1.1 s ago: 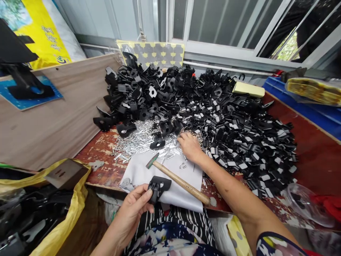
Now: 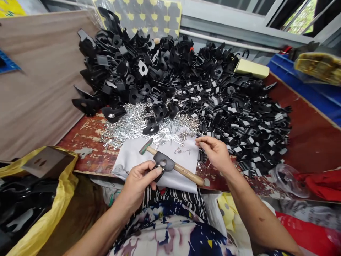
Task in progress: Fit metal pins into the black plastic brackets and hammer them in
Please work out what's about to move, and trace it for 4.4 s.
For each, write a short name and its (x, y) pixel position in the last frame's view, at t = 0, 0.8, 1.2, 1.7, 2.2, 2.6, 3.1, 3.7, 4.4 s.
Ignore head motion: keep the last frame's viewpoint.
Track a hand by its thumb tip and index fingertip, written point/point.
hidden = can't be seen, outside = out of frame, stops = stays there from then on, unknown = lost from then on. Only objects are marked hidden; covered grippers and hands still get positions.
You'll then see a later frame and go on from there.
black plastic bracket: (163, 164) (156, 169) (153, 168) (152, 162) (126, 189) (139, 177) (136, 178) (141, 186) hidden
thin metal pin: hidden (182, 152) (150, 173) (145, 173) (141, 173) (138, 173) (135, 175) hidden hidden
left hand: (164, 169)/(155, 178) (141, 161)/(149, 169) (149, 163)/(151, 169) (147, 164)/(142, 175) (118, 189)/(119, 177) (133, 172)/(143, 171) (131, 172)/(141, 175) (137, 174)/(140, 168) (154, 182)/(155, 178)
right hand: (198, 145)/(192, 143) (192, 151)/(185, 152) (159, 171)/(152, 175) (140, 184)/(141, 186) (153, 175)/(151, 167) (179, 163)/(175, 155) (180, 179)/(167, 166) (149, 211)/(150, 196) (218, 119)/(215, 112)

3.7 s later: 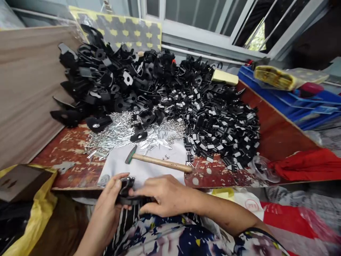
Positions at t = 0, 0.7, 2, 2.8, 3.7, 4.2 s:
black plastic bracket: hidden hidden (149, 186) (158, 170) (145, 173) (158, 167)
small black plastic clip: hidden hidden (189, 130) (157, 172) (143, 179) (158, 171)
left hand: (125, 180)/(128, 175) (143, 185)/(144, 183) (140, 183)/(144, 183) (158, 173)/(160, 176) (145, 179)/(146, 183) (160, 172)/(158, 178)
right hand: (138, 216)/(139, 201) (200, 122)/(197, 115) (193, 131)/(188, 126) (163, 166)/(156, 164) (171, 150)/(168, 150) (165, 162)/(165, 164)

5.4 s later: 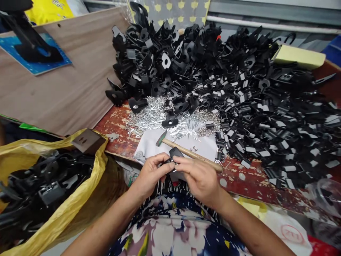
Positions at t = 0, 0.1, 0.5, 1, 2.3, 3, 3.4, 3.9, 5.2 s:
green-headed hammer with wooden handle: (189, 152) (189, 152) (189, 152) (189, 152) (185, 148) (195, 163) (181, 169) (187, 156) (187, 156)
black plastic bracket: (176, 163) (176, 161) (175, 160) (173, 162) (151, 179) (157, 167) (158, 172) (161, 173) hidden
thin metal pin: hidden hidden (187, 156) (168, 166) hidden (156, 162) hidden hidden hidden
left hand: (177, 163)/(170, 170) (176, 162)/(171, 169) (171, 165)/(169, 170) (168, 158)/(171, 164) (149, 166)/(154, 161) (152, 160)/(161, 165) (151, 160)/(156, 170) (159, 160)/(159, 161) (180, 166)/(174, 145)
right hand: (188, 171)/(175, 169) (184, 174)/(172, 170) (195, 161)/(186, 159) (179, 169)/(171, 170) (189, 151)/(193, 151) (202, 178)/(192, 164) (196, 179)/(184, 165) (167, 198)/(166, 178) (215, 125)/(212, 128)

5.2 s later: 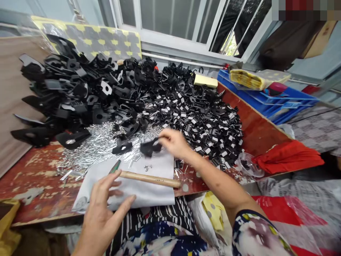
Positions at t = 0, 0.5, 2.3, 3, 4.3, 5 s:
black plastic bracket: (151, 147) (128, 189) (109, 221) (119, 217) (141, 196) (135, 196)
small black plastic clip: hidden (187, 127) (135, 186) (163, 169) (142, 200) (132, 205)
left hand: (132, 194)/(123, 174) (119, 196)/(123, 187) (99, 232)/(114, 226) (106, 223)/(116, 224) (140, 201)/(144, 200) (133, 204)/(134, 204)
right hand: (162, 139)/(159, 143) (190, 130)/(186, 124) unknown

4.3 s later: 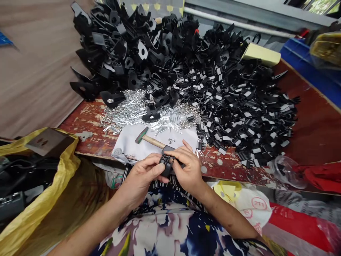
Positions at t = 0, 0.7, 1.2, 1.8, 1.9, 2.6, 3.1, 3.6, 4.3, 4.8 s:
black plastic bracket: (168, 161) (161, 161) (159, 163) (156, 161) (155, 160) (160, 149) (157, 149) (146, 148) (148, 147) (137, 165)
small black plastic clip: (167, 165) (157, 166) (156, 168) (153, 167) (152, 167) hidden hidden (136, 155) hidden hidden
thin metal pin: hidden hidden hidden hidden hidden hidden hidden (177, 119) (142, 150) (142, 160)
left hand: (168, 165)/(170, 166) (160, 166)/(159, 167) (156, 168)/(156, 171) (151, 164)/(153, 167) (151, 163)/(152, 168) (162, 155)/(157, 163) (157, 156)/(152, 163) (132, 146)/(140, 152) (141, 144)/(145, 150) (137, 168)/(133, 159)
right hand: (173, 158)/(164, 154) (199, 157)/(193, 153) (180, 127)/(174, 122) (199, 110)/(196, 112) (201, 110)/(197, 112) (169, 153)/(164, 152) (181, 125)/(176, 125) (179, 121)/(176, 121) (148, 152)/(141, 154) (152, 159)/(146, 160)

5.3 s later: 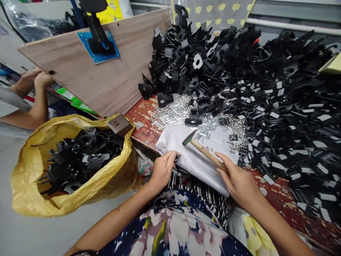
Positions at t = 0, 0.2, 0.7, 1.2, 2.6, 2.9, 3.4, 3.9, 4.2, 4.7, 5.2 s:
green-headed hammer with wooden handle: (210, 156) (212, 164) (202, 166) (210, 156) stops
black plastic bracket: (177, 161) (176, 161) (175, 166) (188, 168) hidden hidden hidden hidden hidden hidden hidden
black plastic bracket: (193, 121) (193, 121) (193, 121) (193, 121) (190, 171) (193, 166) (201, 157) (196, 168) (159, 175) (158, 169) (154, 170)
small black plastic clip: hidden hidden hidden hidden (269, 145) (266, 137) (208, 159) (196, 175) (156, 181) (153, 173) (149, 174)
left hand: (175, 153)/(180, 159) (173, 153)/(177, 163) (173, 153)/(174, 165) (185, 152)/(186, 153) (195, 165)/(195, 165) (198, 166)/(195, 166) (212, 161)/(210, 163) (196, 176)/(196, 181) (158, 182)/(159, 187) (155, 174)/(155, 175) (151, 174)/(151, 176)
right hand: (221, 169)/(216, 158) (225, 181)/(217, 163) (216, 178)/(206, 162) (197, 177)/(188, 172) (274, 146)/(270, 143) (270, 140)/(263, 135) (215, 158)/(209, 153) (205, 173)/(198, 168) (179, 156)/(173, 157) (167, 156)/(168, 158) (167, 157)/(167, 159)

